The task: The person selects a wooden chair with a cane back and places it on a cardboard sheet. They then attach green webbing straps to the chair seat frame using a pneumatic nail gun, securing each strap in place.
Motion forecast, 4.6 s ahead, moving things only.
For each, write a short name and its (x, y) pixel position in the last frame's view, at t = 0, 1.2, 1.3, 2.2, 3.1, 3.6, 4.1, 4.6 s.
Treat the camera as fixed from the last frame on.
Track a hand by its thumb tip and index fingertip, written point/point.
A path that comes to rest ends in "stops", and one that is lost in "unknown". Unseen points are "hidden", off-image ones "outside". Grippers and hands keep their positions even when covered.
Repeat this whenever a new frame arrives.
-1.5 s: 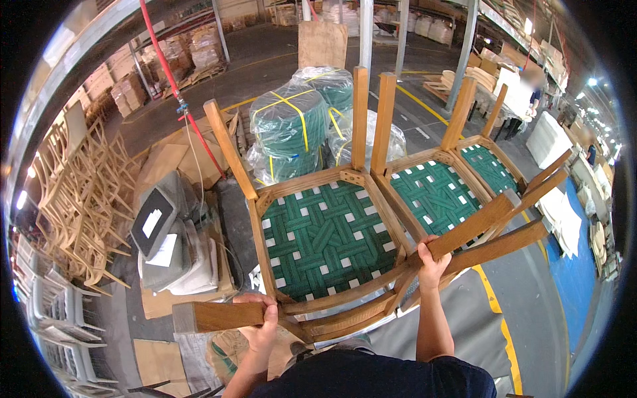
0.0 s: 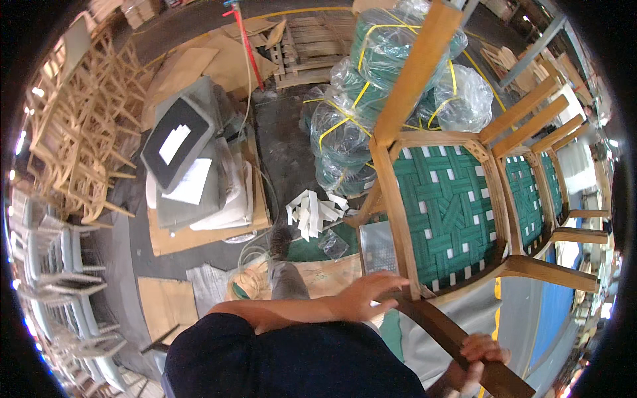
wooden chair with green woven seat: (443, 219) (399, 266) (398, 267) (453, 202) (456, 222) (464, 213) (466, 204) (462, 181)
white foam strip: hidden (314, 209) (303, 208) (332, 206) (412, 151) (457, 164) (465, 166) hidden
left hand: (392, 303)/(406, 282) (319, 200)/(317, 202) (306, 197)/(303, 199) (333, 201)/(346, 196) (416, 148)/(423, 152) (460, 160)/(466, 154) (465, 160)/(468, 158) (469, 154)/(471, 152)

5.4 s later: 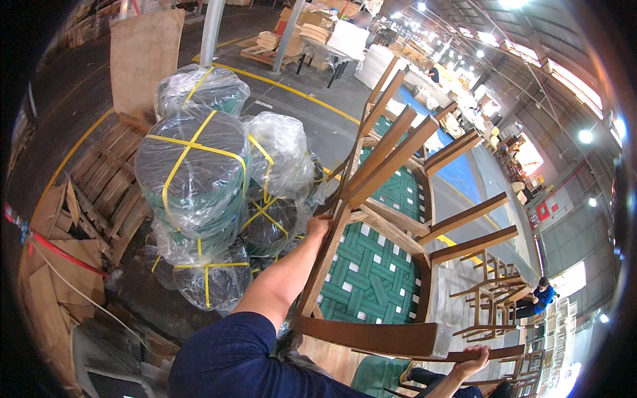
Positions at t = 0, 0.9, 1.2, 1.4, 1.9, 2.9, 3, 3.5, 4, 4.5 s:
wooden chair with green woven seat: (368, 279) (367, 280) (363, 291) (360, 287) (340, 335) (337, 307) (337, 307) (317, 302) (317, 297) (323, 294)
white foam strip: hidden hidden hidden hidden (254, 336) (295, 328) (300, 330) (294, 325) (312, 308) (323, 279)
left hand: (338, 214)/(337, 210) (332, 219)/(336, 218) (299, 270)/(303, 268) (248, 335)/(248, 338) (265, 331)/(259, 334) (290, 322)/(290, 314) (295, 323)/(296, 313) (289, 319)/(285, 308) (312, 300)/(312, 295) (319, 288)/(321, 282)
right hand: (490, 345)/(485, 347) (492, 343)/(487, 343) (491, 346)/(486, 346) (473, 339)/(471, 340) (422, 344)/(426, 342) (394, 366)/(408, 340) (363, 368)/(406, 304) (379, 322)/(390, 305) (369, 336)/(389, 313) (370, 342)/(391, 322)

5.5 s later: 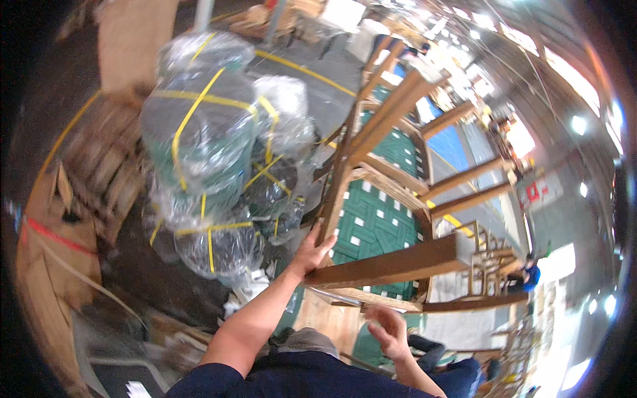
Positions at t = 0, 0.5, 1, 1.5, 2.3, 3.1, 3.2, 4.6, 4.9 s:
wooden chair with green woven seat: (376, 239) (354, 246) (353, 243) (360, 242) (382, 286) stops
white foam strip: hidden hidden hidden hidden hidden (262, 298) (257, 298) (392, 342) (400, 330)
white foam strip: hidden hidden hidden hidden hidden hidden hidden (391, 353) (394, 337)
left hand: (337, 236)/(326, 219) (333, 239)/(330, 218) (329, 235)/(328, 214) (346, 233)/(341, 211) (286, 367)/(272, 362) (269, 305)/(266, 307) (267, 303)/(264, 306) (324, 356)/(324, 347) (427, 340)/(430, 326)
right hand: (369, 327)/(371, 307) (428, 275)/(423, 275) (420, 273)/(421, 266) (428, 264)/(418, 268) (265, 328)/(265, 325) (269, 290)/(267, 282) (267, 291)/(265, 284) (383, 344)/(383, 345) (398, 329)/(395, 330)

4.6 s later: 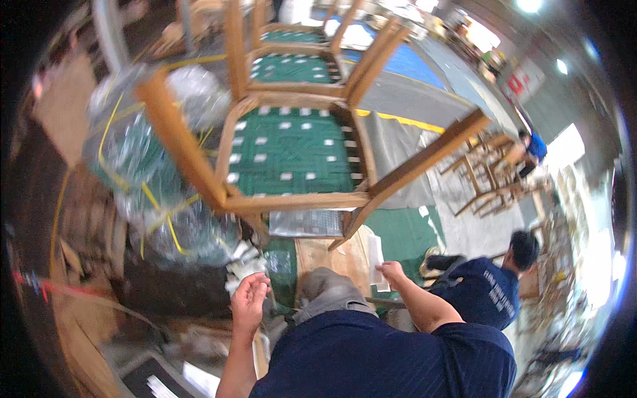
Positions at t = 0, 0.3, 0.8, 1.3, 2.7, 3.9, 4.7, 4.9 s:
wooden chair with green woven seat: (296, 154) (296, 154) (296, 154) (300, 145) (305, 130) (327, 133) (332, 129) (333, 128)
white foam strip: (376, 261) (382, 245) (365, 207) (352, 200) (324, 186) stops
white foam strip: (380, 273) (386, 252) (384, 203) (374, 193) (348, 178) (355, 209) (343, 215) (344, 214)
left hand: (260, 285)/(260, 277) (336, 221)/(338, 204) (418, 181)/(412, 171) (345, 158)/(335, 126) (342, 159)/(328, 127) (341, 157)/(331, 126) (340, 160)/(327, 129) (340, 162)/(328, 131)
right hand: (366, 266)/(368, 268) (378, 245)/(376, 247) (367, 211)/(365, 213) (357, 200)/(357, 204) (333, 187)/(333, 191) (346, 223)/(344, 220) (335, 231)/(333, 230) (335, 230)/(333, 230)

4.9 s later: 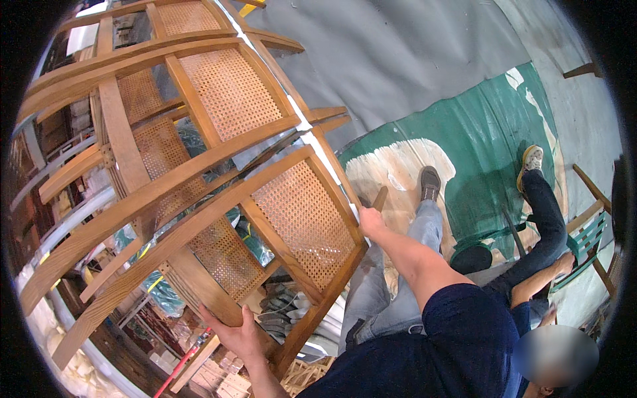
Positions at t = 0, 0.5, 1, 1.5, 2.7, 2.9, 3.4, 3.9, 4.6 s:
wooden chair with green woven seat: (199, 284) (203, 279) (223, 227) hidden hidden hidden hidden hidden hidden
left hand: (244, 309)/(200, 303) (243, 301)/(198, 295) (237, 293)/(201, 287) (225, 130)/(204, 116) unknown
right hand: (362, 220)/(362, 215) (386, 212)/(386, 200) (499, 201)/(504, 186) (502, 122)/(508, 111) unknown

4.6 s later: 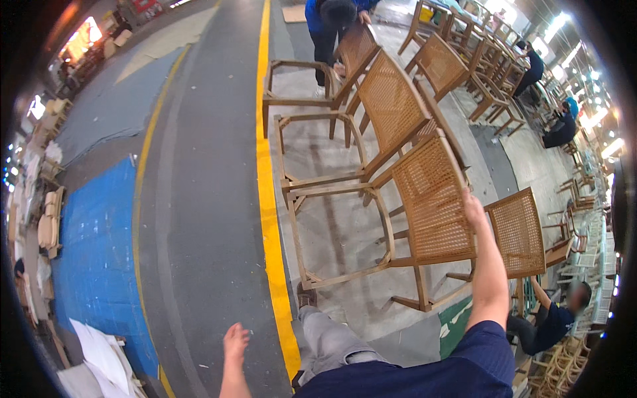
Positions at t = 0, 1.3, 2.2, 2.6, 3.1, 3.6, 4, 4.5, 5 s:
seatless cane-back wooden chair: (388, 219) (235, 212) (200, 88) (237, 49) (264, 25) (295, 12) (309, 4) (322, 2) (337, 9)
left hand: (238, 320)/(238, 320) (102, 220)/(110, 228) (124, 87)/(126, 92) (163, 37)/(165, 41) (200, 9)/(203, 12) outside outside outside outside
right hand: (461, 188)/(460, 197) (260, 206)/(271, 212) (225, 24)/(227, 33) (264, 7)/(264, 14) outside outside outside outside outside

